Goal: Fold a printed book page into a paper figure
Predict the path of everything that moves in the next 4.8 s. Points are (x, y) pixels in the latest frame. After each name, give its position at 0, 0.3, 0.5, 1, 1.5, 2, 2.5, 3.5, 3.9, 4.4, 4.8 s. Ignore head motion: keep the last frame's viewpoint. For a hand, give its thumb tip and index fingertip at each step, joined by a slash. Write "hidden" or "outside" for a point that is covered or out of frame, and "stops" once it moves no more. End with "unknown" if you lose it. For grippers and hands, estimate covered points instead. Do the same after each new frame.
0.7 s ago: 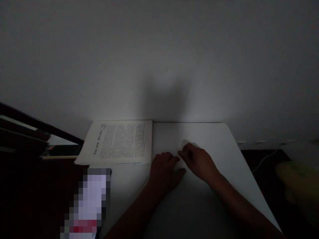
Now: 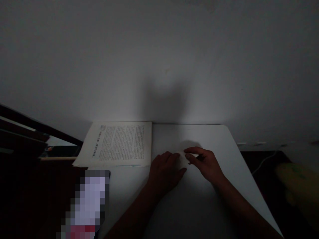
folded printed book page: (183, 159) (180, 157) (179, 159) (180, 159) (179, 157) (180, 153) (180, 153) (180, 157) (183, 161) (181, 159) (181, 159)
left hand: (183, 168)/(180, 157) (177, 159)/(177, 164) (177, 157)/(176, 163) (177, 157)/(174, 166) (176, 154)/(174, 152) (185, 164)/(175, 142) (184, 163)/(175, 143) (175, 154)/(183, 161) (178, 155)/(181, 163) (176, 153)/(177, 157) (177, 153)/(181, 156)
right hand: (188, 154)/(184, 151) (184, 158)/(183, 152) (182, 160)/(179, 159) (182, 157)/(177, 157) (184, 154)/(180, 156) (189, 149)/(183, 151) (189, 150)/(183, 150) (186, 154)/(182, 153) (186, 152)/(179, 152) (188, 153)/(181, 149) (189, 153)/(180, 149)

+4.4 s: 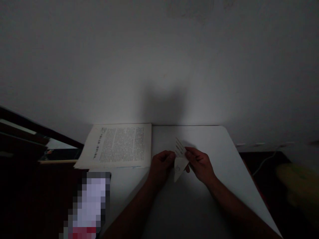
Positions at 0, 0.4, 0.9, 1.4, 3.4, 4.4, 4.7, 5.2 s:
folded printed book page: (180, 160) (180, 160) (182, 160) (179, 165) (186, 161) (172, 153) (173, 155) (176, 157)
left hand: (175, 154)/(176, 158) (176, 154)/(180, 157) (177, 157)/(178, 153) (182, 165)/(179, 157) (177, 156)/(176, 153) (173, 152)/(170, 151) (175, 154)/(172, 153) (172, 150)/(171, 153)

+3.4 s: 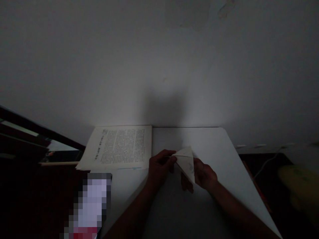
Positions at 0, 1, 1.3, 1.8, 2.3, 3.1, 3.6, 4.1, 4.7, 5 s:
folded printed book page: (185, 163) (172, 154) (173, 156) (176, 158) (175, 158) (180, 161) (180, 157) (180, 158) (180, 161) (177, 164)
left hand: (176, 157)/(176, 154) (173, 153)/(170, 153) (175, 155)/(172, 154) (171, 152)/(171, 154) (172, 152)/(172, 157) (176, 155)/(180, 161) (171, 154)/(171, 164) (171, 155)/(168, 167) (173, 157)/(172, 165) (179, 162)/(176, 163)

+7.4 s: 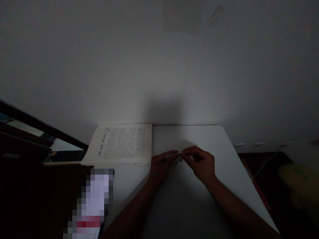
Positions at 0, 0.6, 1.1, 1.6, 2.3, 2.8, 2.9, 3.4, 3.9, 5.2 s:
folded printed book page: (177, 158) (177, 160) (177, 162) (182, 184) (186, 181) (185, 166) (185, 166) (183, 170) (182, 169) (173, 159)
left hand: (177, 155)/(179, 153) (178, 157)/(178, 153) (176, 156)/(177, 158) (181, 171)/(175, 178) (183, 168)/(170, 176) (180, 160)/(179, 173) (181, 160)/(181, 173) (182, 163)/(190, 173) (185, 162)/(186, 169) (175, 155)/(174, 161)
right hand: (183, 155)/(183, 155) (182, 155)/(182, 150) (182, 156)/(181, 158) (182, 170)/(185, 174) (185, 166)/(189, 170) (187, 156)/(190, 161) (187, 155)/(189, 160) (185, 157)/(188, 163) (184, 157)/(188, 164) (181, 159)/(183, 159)

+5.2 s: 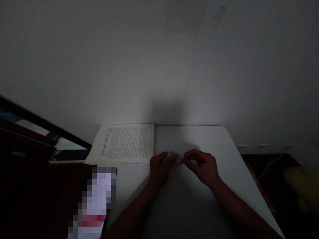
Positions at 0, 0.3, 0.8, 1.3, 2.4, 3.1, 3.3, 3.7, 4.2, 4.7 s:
folded printed book page: (175, 159) (176, 160) (178, 162) (178, 162) (182, 170) (178, 162) (182, 169) (185, 171) (183, 157) (180, 156)
left hand: (177, 155)/(176, 161) (177, 156)/(177, 161) (178, 155)/(179, 159) (177, 155)/(176, 160) (179, 164)/(175, 172) (172, 154)/(169, 165) (179, 162)/(173, 172) (182, 168)/(178, 179) (177, 160)/(179, 174) (178, 159)/(178, 174)
right hand: (183, 160)/(185, 160) (184, 160)/(186, 160) (184, 157)/(186, 157) (183, 159)/(183, 162) (183, 161)/(180, 161) (180, 160)/(180, 164) (182, 163)/(184, 166) stops

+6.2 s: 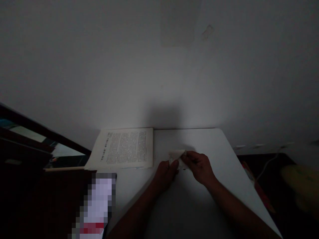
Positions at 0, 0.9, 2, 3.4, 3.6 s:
folded printed book page: (177, 159) (182, 163) (182, 166) (180, 161) (180, 160)
left hand: (178, 161)/(176, 176) (182, 166)/(179, 178) (182, 165)/(177, 172) (179, 163)/(176, 169) (178, 161)/(176, 169)
right hand: (183, 158)/(180, 159) (183, 158)/(183, 157) (182, 156)/(180, 158) (183, 155)/(181, 155) (185, 154)/(181, 152)

